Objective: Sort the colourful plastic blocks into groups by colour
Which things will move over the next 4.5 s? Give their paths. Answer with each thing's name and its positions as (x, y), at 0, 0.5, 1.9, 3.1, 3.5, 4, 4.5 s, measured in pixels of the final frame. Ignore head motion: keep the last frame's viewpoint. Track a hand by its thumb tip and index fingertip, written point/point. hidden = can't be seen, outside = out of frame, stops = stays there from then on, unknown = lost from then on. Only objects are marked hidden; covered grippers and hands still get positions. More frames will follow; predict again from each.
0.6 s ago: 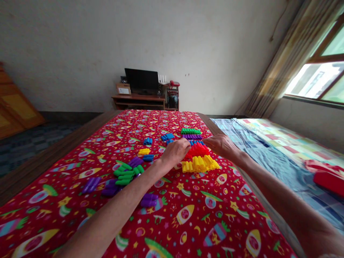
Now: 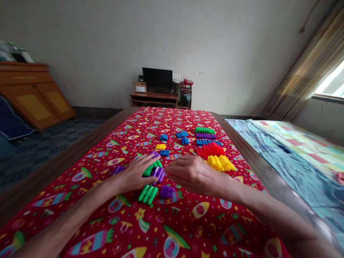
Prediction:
purple tube block: hidden hidden (172, 157) (213, 135) stops
purple tube block: hidden hidden hidden (157, 167) (156, 170) (164, 165) (170, 164)
green three-tube block: (148, 194) (148, 182) stops
green tube block: (149, 171) (141, 161) (141, 158) stops
left hand: (156, 177)/(159, 159) (145, 158)/(150, 156) (162, 163)/(164, 171) (156, 173)/(161, 167) (150, 173)/(152, 168) (146, 165)/(151, 165) (147, 164)/(151, 166)
right hand: (171, 176)/(167, 176) (166, 170)/(162, 170) (178, 157)/(170, 151) (207, 128)/(203, 127) (158, 173)/(156, 172) (165, 165)/(164, 166) (173, 166)/(170, 167)

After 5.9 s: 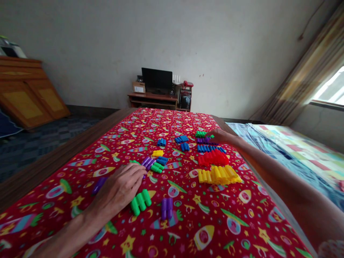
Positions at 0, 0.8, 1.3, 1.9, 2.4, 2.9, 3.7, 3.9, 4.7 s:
blue tube block: (185, 147) (183, 150) (182, 153) (202, 147) (203, 147) (203, 147) (203, 147) (203, 147) hidden
blue tube block: (183, 138) (183, 138) (183, 138) (183, 138) (183, 138) (186, 136) (215, 145) (214, 145) hidden

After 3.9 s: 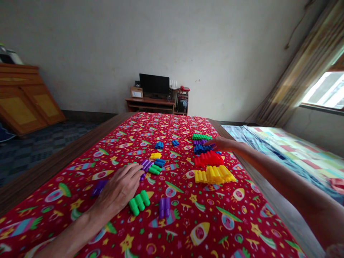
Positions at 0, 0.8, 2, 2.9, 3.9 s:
blue tube block: (175, 143) hidden (214, 149) hidden hidden
blue tube block: (159, 145) (159, 145) (159, 145) (160, 146) (213, 145)

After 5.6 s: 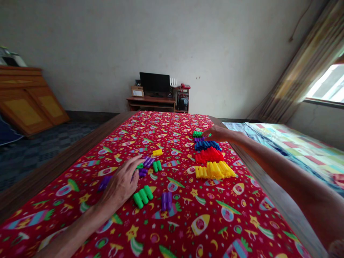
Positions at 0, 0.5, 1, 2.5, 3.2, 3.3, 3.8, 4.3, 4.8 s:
purple tube block: (148, 162) (148, 162) (143, 163) (184, 131) (198, 139) (197, 139) hidden hidden hidden
purple tube block: (142, 173) (142, 173) (142, 173) (142, 173) (142, 173) (142, 173) (142, 173) (145, 169) (147, 165)
green tube block: (140, 166) (137, 166) (135, 167) (137, 168) (137, 168) (138, 168) (138, 167) (131, 163) (138, 166)
left hand: (137, 169)/(145, 160) (138, 169)/(141, 160) (131, 169)/(137, 161) (137, 169)/(140, 163) (137, 169)/(141, 162) (137, 169)/(141, 162) (137, 168)/(141, 163) (129, 164)/(133, 159) (143, 172)/(143, 159)
right hand: (205, 140)/(201, 140) (169, 165)/(166, 161) (145, 168)/(145, 164) (182, 135)/(181, 134) (199, 138)/(195, 137) (198, 137)/(195, 136) (172, 162)/(167, 165) (139, 178)/(136, 181) (151, 168)/(146, 167)

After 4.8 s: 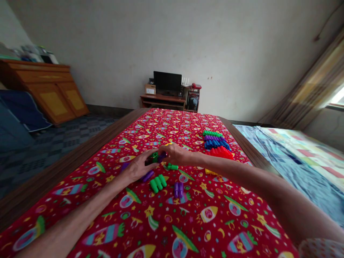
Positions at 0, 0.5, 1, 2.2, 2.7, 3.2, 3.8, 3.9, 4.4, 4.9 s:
purple tube block: (162, 156) (162, 149) (153, 149) (218, 136) hidden hidden hidden hidden hidden hidden
purple tube block: hidden hidden hidden (139, 177) (140, 176) (150, 159) (158, 171) (159, 170) (195, 134) (211, 135)
green tube block: (154, 157) (158, 162) (150, 166) (150, 166) (150, 166) hidden hidden hidden hidden hidden
left hand: (158, 162)/(158, 151) (158, 158)/(160, 157) (154, 149)/(153, 158) (141, 169)/(146, 166) (140, 171)/(147, 162) (156, 164)/(155, 148) (164, 176)/(167, 153) (165, 177)/(167, 153) (159, 168)/(159, 168) (147, 183)/(156, 171)
right hand: (165, 160)/(161, 158) (161, 146)/(163, 150) (154, 154)/(155, 151) (220, 138)/(213, 133) (218, 131)/(212, 130) (177, 169)/(171, 171) (164, 172)/(155, 171) (165, 173)/(156, 171) (198, 138)/(195, 137) (213, 136)/(209, 133)

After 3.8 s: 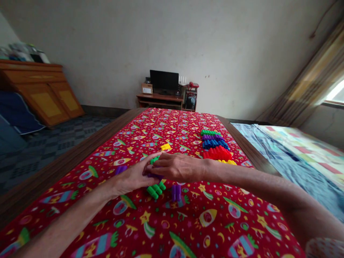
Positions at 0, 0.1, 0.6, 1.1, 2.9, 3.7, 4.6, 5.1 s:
purple two-tube block: (176, 193) (176, 193) (176, 193) (176, 193) (176, 193) (176, 193) (176, 193) (172, 184)
purple tube block: (154, 174) (155, 173) (193, 134) (209, 135) hidden hidden hidden hidden
purple tube block: (147, 180) (147, 180) (147, 180) (149, 180) (158, 161) (213, 130) hidden hidden
left hand: (160, 179)/(164, 154) (161, 180)/(164, 155) (155, 171)/(155, 170) (144, 187)/(152, 174) (159, 157)/(158, 174) (166, 196)/(172, 183) (176, 199)/(182, 185) (171, 189)/(178, 179)
right hand: (161, 175)/(151, 174) (161, 177)/(152, 174) (195, 138)/(192, 137) (211, 136)/(207, 133) (164, 172)/(155, 165) (214, 132)/(209, 128) (206, 129)/(201, 128) (213, 134)/(210, 132)

